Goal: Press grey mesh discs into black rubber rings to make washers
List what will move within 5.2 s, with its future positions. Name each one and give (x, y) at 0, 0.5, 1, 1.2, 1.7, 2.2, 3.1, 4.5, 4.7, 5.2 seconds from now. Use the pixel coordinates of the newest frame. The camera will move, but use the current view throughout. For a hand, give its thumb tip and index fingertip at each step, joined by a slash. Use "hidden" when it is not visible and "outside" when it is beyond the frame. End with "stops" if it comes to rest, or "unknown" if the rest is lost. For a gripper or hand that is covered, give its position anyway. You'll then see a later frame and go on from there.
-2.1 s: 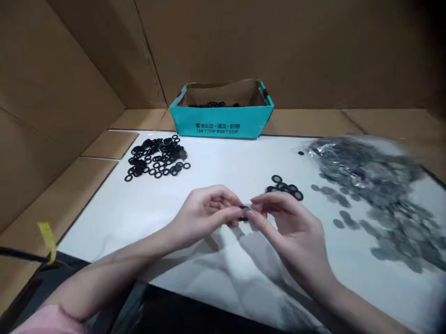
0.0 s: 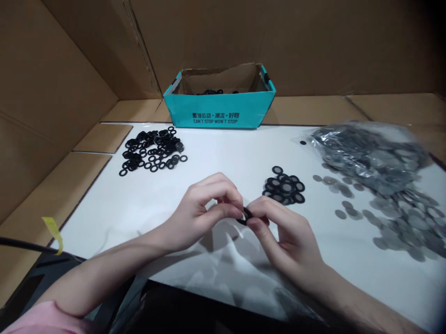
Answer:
black rubber ring: (245, 216) (246, 213) (247, 214) (248, 214) (241, 221) (246, 212) (243, 215) (240, 216) (243, 208) (240, 216)
left hand: (246, 208)/(241, 218) (248, 211)/(249, 211) (250, 214)/(251, 202) (252, 213)/(247, 213) (246, 224)/(235, 225) (251, 214)/(248, 215) (248, 220)/(242, 224) (249, 225)/(237, 223) (252, 211)/(241, 211) (252, 231)/(237, 224)
right hand: (251, 215)/(250, 230) (254, 212)/(252, 226) (256, 212)/(253, 227) (257, 212)/(252, 227) (250, 218)/(253, 235) (255, 208)/(253, 228) (251, 215)/(250, 229) (248, 213)/(248, 230) (250, 204)/(250, 223) (251, 212)/(249, 227)

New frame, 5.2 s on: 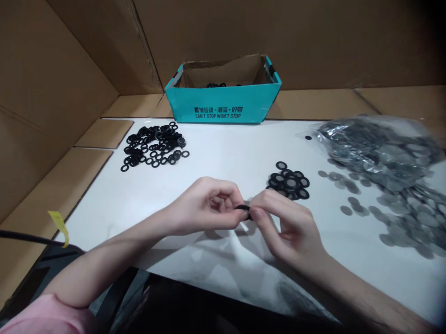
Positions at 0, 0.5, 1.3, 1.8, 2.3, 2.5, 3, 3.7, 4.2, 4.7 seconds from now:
black rubber ring: (243, 211) (253, 202) (256, 203) (248, 202) (244, 201) (249, 201) (252, 206) (248, 205) (244, 207) (251, 201)
grey mesh disc: (245, 205) (253, 201) (256, 203) (248, 202) (245, 202) (249, 201) (252, 206) (248, 205) (244, 208) (251, 201)
left hand: (255, 226)/(240, 219) (257, 213)/(249, 202) (262, 219)/(256, 195) (256, 209)/(245, 204) (260, 216)/(241, 205) (261, 215)/(247, 200) (265, 225)/(255, 204) (251, 219)/(256, 198) (250, 219)/(251, 206) (242, 209)/(241, 188)
right hand: (254, 206)/(252, 222) (256, 192)/(260, 220) (257, 192)/(260, 221) (254, 197)/(255, 220) (254, 200)/(254, 222) (257, 195)/(258, 218) (253, 195)/(256, 222) (251, 198)/(255, 221) (249, 201)/(248, 221) (252, 198)/(250, 205)

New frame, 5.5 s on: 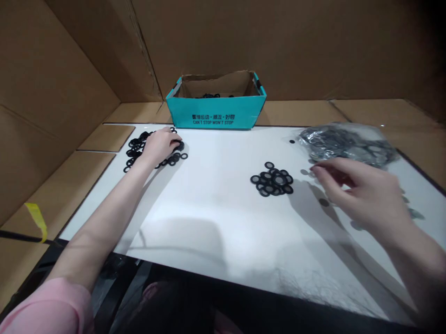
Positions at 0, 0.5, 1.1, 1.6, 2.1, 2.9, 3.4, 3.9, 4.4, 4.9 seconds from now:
black rubber ring: hidden hidden (174, 136) (232, 187) (235, 193) (237, 190) (236, 194) (240, 195) (243, 200) (248, 209)
grey mesh disc: hidden hidden (346, 176) (242, 190) (240, 192) (239, 193) (237, 194) (241, 194) (243, 198) (248, 208)
left hand: (178, 141)/(181, 141) (180, 144)/(183, 142) (178, 138)/(175, 138) (234, 191)/(225, 188) (240, 200)/(234, 197) (237, 191)/(235, 195) (239, 195)/(235, 199) (241, 194)/(237, 200) (243, 195)/(236, 204) (247, 206)/(242, 214)
right hand: (318, 173)/(316, 175) (357, 202)/(354, 194) (356, 182)/(351, 177) (244, 190)/(247, 187) (242, 192)/(246, 193) (242, 192)/(251, 202) (237, 197)/(242, 209) (242, 199)/(248, 214) (246, 203)/(251, 217) (249, 214)/(250, 221)

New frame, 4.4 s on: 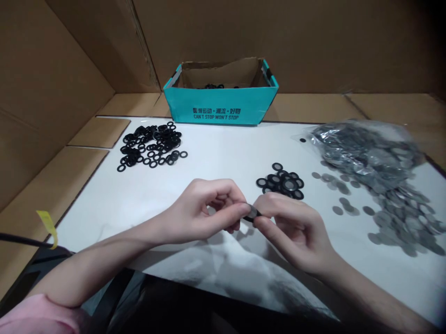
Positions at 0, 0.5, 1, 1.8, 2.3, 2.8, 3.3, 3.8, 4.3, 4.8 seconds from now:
black rubber ring: (251, 213) (258, 226) (258, 225) (251, 217) (243, 224) (248, 221) (251, 210) (243, 213) (243, 212) (256, 207)
grey mesh disc: (251, 212) (259, 225) (258, 224) (251, 214) (244, 221) (249, 217) (251, 210) (244, 210) (244, 209) (256, 207)
left hand: (252, 210)/(243, 219) (257, 226)/(251, 233) (258, 225)/(246, 232) (253, 219)/(248, 224) (245, 234)/(237, 234) (252, 228)/(238, 230) (257, 216)/(252, 219) (249, 222)/(242, 222) (246, 219)/(242, 225) (265, 225)/(260, 205)
right hand: (254, 217)/(260, 234) (259, 232)/(261, 242) (263, 231)/(263, 242) (258, 219)/(257, 235) (253, 228)/(258, 246) (256, 220)/(258, 236) (261, 209)/(254, 225) (252, 214)/(252, 227) (254, 212)/(251, 221) (258, 196)/(262, 225)

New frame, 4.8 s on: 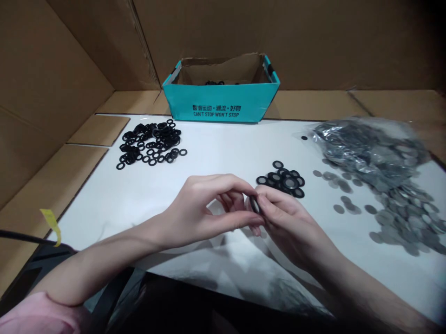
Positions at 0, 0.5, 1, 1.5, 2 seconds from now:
black rubber ring: (261, 180) (261, 180) (261, 180) (263, 179) (259, 213)
grey mesh disc: (261, 180) (261, 180) (261, 180) (263, 179) (259, 213)
black rubber ring: (254, 205) (253, 206) (239, 191) (233, 185) (238, 201)
grey mesh disc: (255, 205) (254, 207) (239, 191) (233, 185) (238, 201)
left hand: (264, 224)/(259, 203) (259, 224)/(258, 203) (244, 205)/(239, 190) (237, 195)/(232, 184) (251, 222)/(255, 215)
right hand: (256, 194)/(261, 223) (258, 195)/(258, 222) (282, 175)/(280, 178) (261, 182)/(263, 178) (255, 213)/(264, 211)

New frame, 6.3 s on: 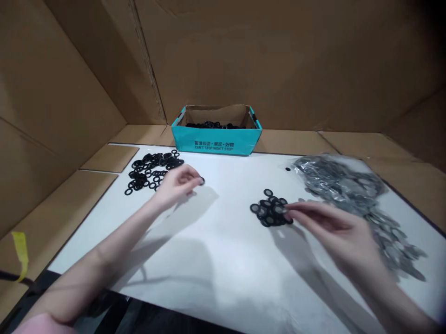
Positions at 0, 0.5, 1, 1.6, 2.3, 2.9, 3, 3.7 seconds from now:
black rubber ring: (201, 181) (235, 217) (238, 223) (237, 232) (237, 229) (236, 221) (236, 226) (235, 220)
grey mesh disc: (280, 210) (239, 217) (239, 220) (237, 228) (238, 223) (238, 217) stops
left hand: (203, 180)/(197, 181) (240, 224)/(234, 222) (239, 222)/(236, 227) (239, 232)/(231, 237) (243, 232)/(234, 235) (241, 224)/(236, 230) (241, 229)/(234, 232) (240, 225)/(234, 227)
right hand: (292, 213)/(291, 212) (241, 216)/(244, 212) (240, 220)/(245, 235) (240, 226)/(246, 243) (243, 223)/(248, 241) (243, 220)/(243, 236) (243, 222)/(244, 238) (242, 220)/(241, 234)

